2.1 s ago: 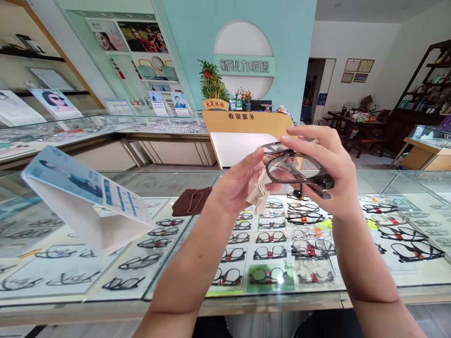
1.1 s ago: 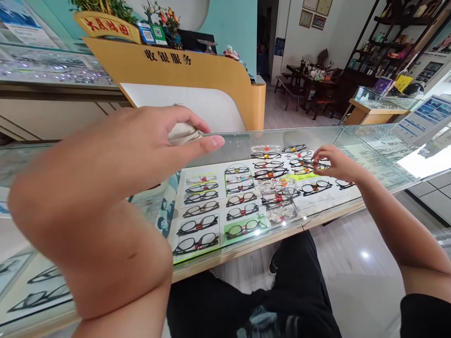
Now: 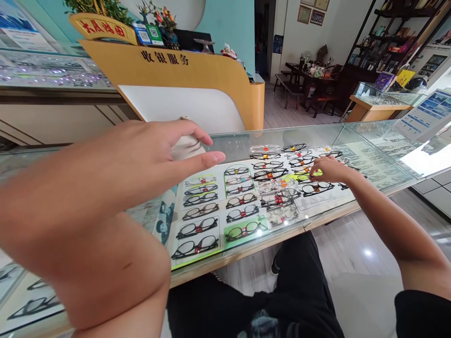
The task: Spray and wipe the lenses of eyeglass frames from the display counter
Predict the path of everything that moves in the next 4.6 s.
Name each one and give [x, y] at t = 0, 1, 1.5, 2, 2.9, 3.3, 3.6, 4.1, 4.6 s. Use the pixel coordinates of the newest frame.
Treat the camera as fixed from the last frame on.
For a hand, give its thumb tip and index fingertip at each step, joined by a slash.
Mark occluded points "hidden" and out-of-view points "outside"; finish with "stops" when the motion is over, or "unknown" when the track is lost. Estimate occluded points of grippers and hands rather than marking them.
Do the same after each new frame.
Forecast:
tortoiseshell round eyeglasses: [307, 173] [284, 136] [233, 147] [230, 153] [237, 155] [240, 163] [242, 153] [239, 147] [234, 153]
cream cleaning cloth: hidden hidden [213, 160] [212, 164] [209, 150] [182, 137] [169, 136] [218, 162] [215, 179]
left hand: [227, 150]/[205, 150] [221, 137]/[207, 135] [222, 144]/[225, 149] [227, 154]/[227, 152] [231, 154]/[230, 154] [206, 148]/[211, 147] [198, 144]/[198, 139] [240, 158]/[236, 164] [232, 156]/[228, 161]
right hand: [313, 176]/[311, 177] [296, 139]/[282, 138] [244, 154]/[226, 151] [240, 160]/[226, 160] [241, 157]/[244, 157] [242, 164]/[243, 165] [243, 154]/[249, 156] [241, 152]/[247, 155] [232, 164]/[236, 163]

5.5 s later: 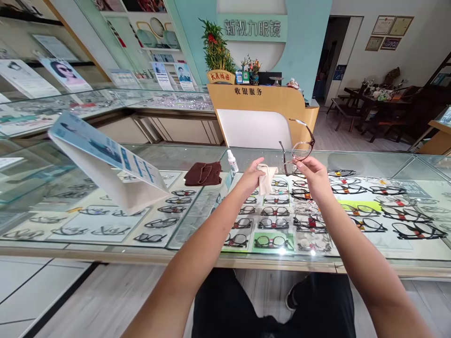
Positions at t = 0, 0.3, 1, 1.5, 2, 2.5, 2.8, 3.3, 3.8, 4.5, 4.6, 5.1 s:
tortoiseshell round eyeglasses: [298, 156] [297, 157] [300, 160] [300, 161] [291, 168] [283, 173] [292, 168] stops
cream cleaning cloth: [266, 178] [259, 186] [258, 193] stops
small white spray bottle: [233, 161] [233, 161] [230, 159] [245, 160] [261, 169] [269, 175] [272, 178] [243, 161] [228, 162] stops
left hand: [266, 174]/[263, 158] [262, 181]/[255, 164] [238, 163]/[231, 156] [250, 155]/[250, 156] [252, 147]/[265, 174] [271, 165]/[269, 182] [276, 169]/[272, 187] [241, 151]/[245, 160] [234, 165]/[231, 161] [258, 179]/[253, 184] [259, 182]/[253, 187] [262, 181]/[257, 186]
right hand: [296, 163]/[299, 165] [296, 164]/[298, 166] [301, 162]/[303, 166] [300, 163]/[303, 168] [289, 167]/[293, 174] [281, 174]/[285, 180] [291, 166]/[292, 172] stops

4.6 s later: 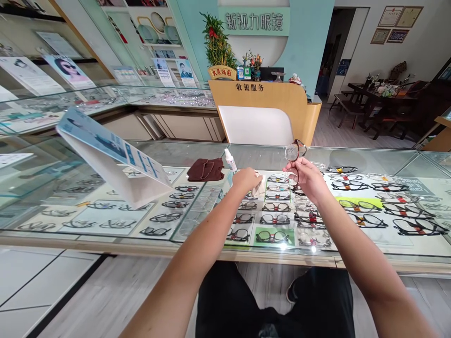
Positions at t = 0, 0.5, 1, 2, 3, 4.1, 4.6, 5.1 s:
tortoiseshell round eyeglasses: [295, 162] [294, 163] [296, 162] [295, 163] [291, 163] [297, 164] [288, 162] [284, 164]
cream cleaning cloth: [259, 184] [259, 186] [262, 168] [288, 174] [290, 182] [291, 174] [287, 179] [289, 180]
left hand: [261, 178]/[255, 183] [263, 177]/[258, 182] [255, 161]/[250, 163] [281, 178]/[273, 183] [295, 180]/[285, 183] [293, 183]/[288, 183] [297, 179]/[292, 174] [295, 179]/[290, 178]
right hand: [293, 161]/[297, 166] [292, 161]/[296, 167] [295, 159]/[297, 165] [291, 161]/[292, 168] [291, 164]/[289, 170] [300, 167]/[305, 174] [288, 163]/[288, 168] [288, 164]/[287, 167]

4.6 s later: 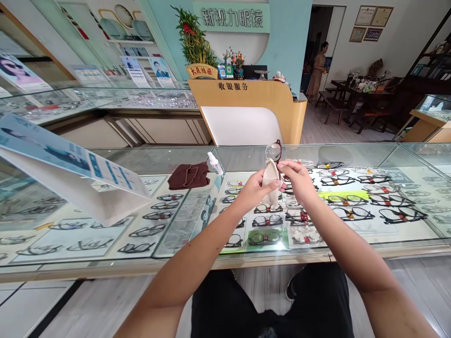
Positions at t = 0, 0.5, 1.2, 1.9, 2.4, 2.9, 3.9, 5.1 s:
tortoiseshell round eyeglasses: [276, 161] [271, 164] [278, 161] [273, 163] [279, 162] [278, 163] [268, 170] [264, 176]
cream cleaning cloth: [271, 181] [273, 183] [275, 182] [271, 184] [271, 183] [271, 183] [260, 170] [255, 174]
left hand: [285, 179]/[280, 173] [283, 179]/[279, 178] [283, 177]/[278, 177] [285, 177]/[274, 180] [282, 180]/[279, 179] [274, 168]/[270, 183] [271, 171]/[265, 162] [268, 164]/[262, 168]
right hand: [276, 163]/[276, 168] [275, 164]/[275, 167] [280, 162]/[278, 164] [275, 167]/[276, 170] [279, 162]/[281, 167] [276, 165]/[278, 171] [272, 171]/[273, 176] [265, 179]/[269, 186]

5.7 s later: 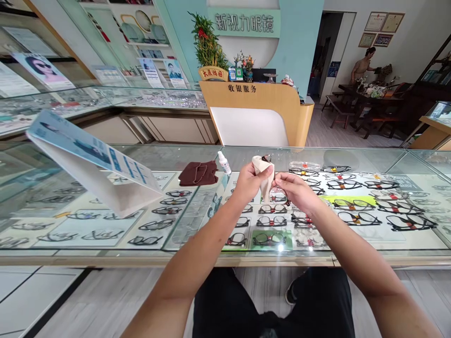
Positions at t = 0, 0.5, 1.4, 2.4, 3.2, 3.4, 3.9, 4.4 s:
tortoiseshell round eyeglasses: [272, 176] [273, 176] [290, 165] [292, 164] [287, 175] [287, 170] [281, 88] [292, 94]
cream cleaning cloth: [264, 175] [264, 173] [261, 187] [251, 191] stops
left hand: [275, 165]/[268, 170] [279, 171]/[270, 168] [281, 189]/[260, 188] [243, 179]/[248, 175] [285, 185]/[274, 161] [284, 183]/[266, 157] [270, 117]/[220, 82] [270, 114]/[247, 91]
right hand: [273, 181]/[275, 186] [276, 178]/[277, 184] [294, 162]/[292, 169] [295, 162]/[294, 168] [289, 179]/[292, 184] [297, 168]/[293, 174] [308, 124]/[330, 67] [320, 114]/[329, 93]

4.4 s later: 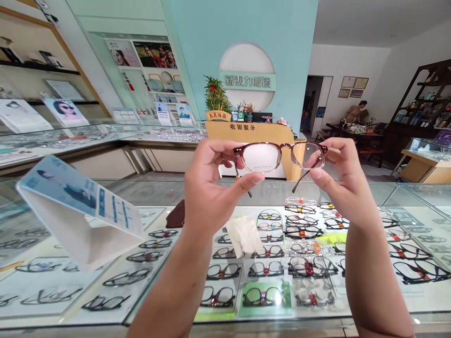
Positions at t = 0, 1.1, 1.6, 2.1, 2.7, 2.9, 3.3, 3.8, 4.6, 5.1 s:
left hand: [264, 172]/[243, 152] [267, 175]/[244, 147] [267, 171]/[248, 146] [272, 171]/[249, 147] [274, 175]/[247, 145] [275, 177]/[247, 145] [275, 178]/[246, 144] [274, 180]/[249, 141] [262, 165]/[249, 136] [264, 168]/[237, 136]
right hand: [309, 169]/[316, 149] [305, 172]/[307, 154] [309, 169]/[312, 145] [311, 168]/[310, 143] [305, 172]/[304, 154] [304, 172]/[305, 154] [303, 173]/[302, 158] [302, 174]/[303, 157] [306, 165]/[316, 139] [304, 170]/[309, 147]

